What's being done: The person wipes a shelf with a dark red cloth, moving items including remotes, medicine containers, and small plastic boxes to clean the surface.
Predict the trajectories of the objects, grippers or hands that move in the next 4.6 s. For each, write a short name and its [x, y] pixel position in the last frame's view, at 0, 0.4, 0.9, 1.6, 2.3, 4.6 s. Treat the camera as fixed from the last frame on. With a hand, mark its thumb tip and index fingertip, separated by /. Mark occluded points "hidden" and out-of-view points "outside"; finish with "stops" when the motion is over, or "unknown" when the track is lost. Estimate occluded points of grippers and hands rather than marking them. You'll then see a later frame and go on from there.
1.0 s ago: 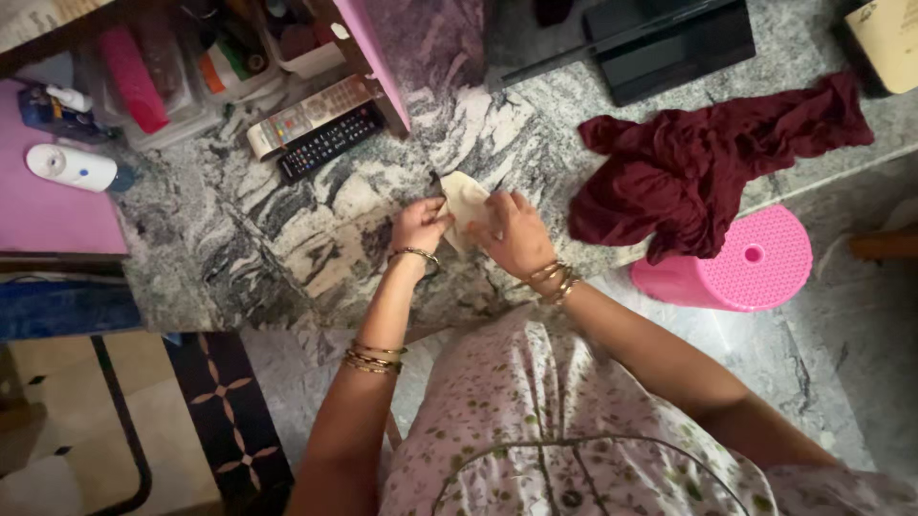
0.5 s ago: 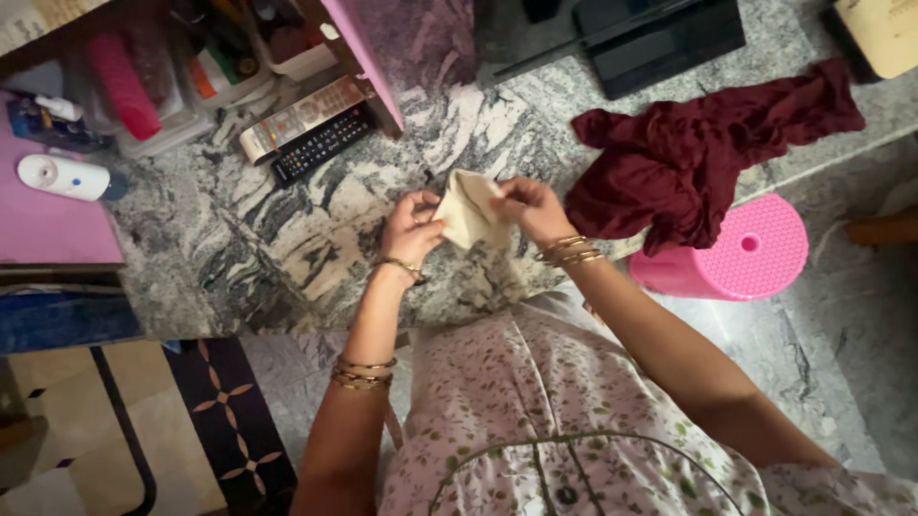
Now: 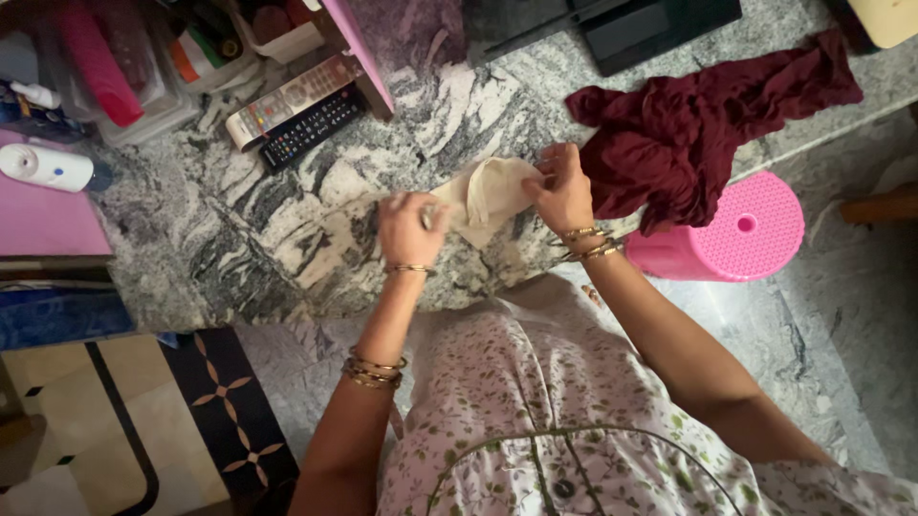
small cream cloth: [485, 196] [497, 194] [502, 202] [465, 209] [470, 230] outside
left hand: [447, 208]/[434, 202] [458, 200]/[450, 196] [450, 227]/[462, 185] [448, 212]/[473, 167] [450, 238]/[443, 219] [232, 305]/[235, 290]
right hand: [531, 184]/[550, 159] [534, 173]/[543, 157] [542, 161]/[550, 140] [487, 201]/[477, 127] [492, 231]/[488, 213] outside

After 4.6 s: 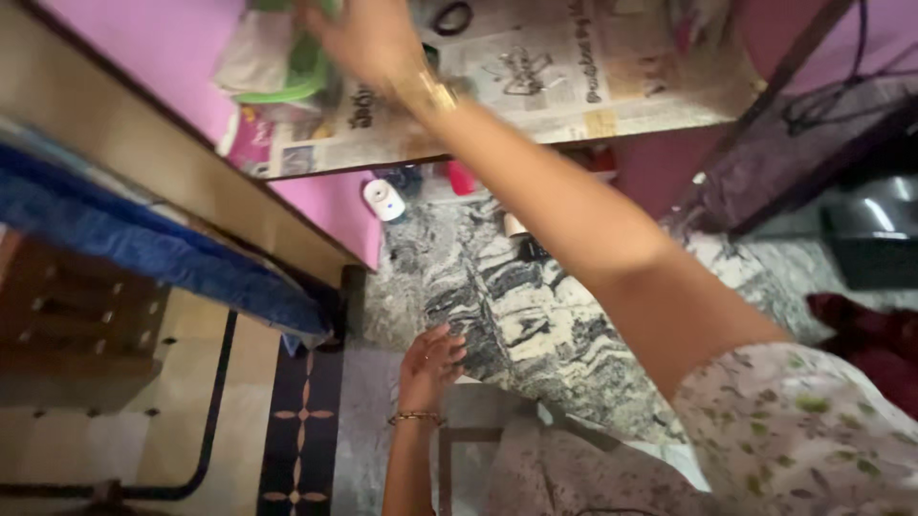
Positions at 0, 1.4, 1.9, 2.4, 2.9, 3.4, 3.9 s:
dark red cloth: [871, 341] [597, 314] [651, 364] [770, 377] [803, 379] [916, 410] outside
left hand: [442, 346]/[444, 334] [656, 421]/[627, 336] [691, 414]/[710, 369] [851, 433]/[886, 389] outside outside outside
right hand: [301, 8]/outside [636, 335]/[671, 300] [761, 378]/[787, 334] outside outside outside outside

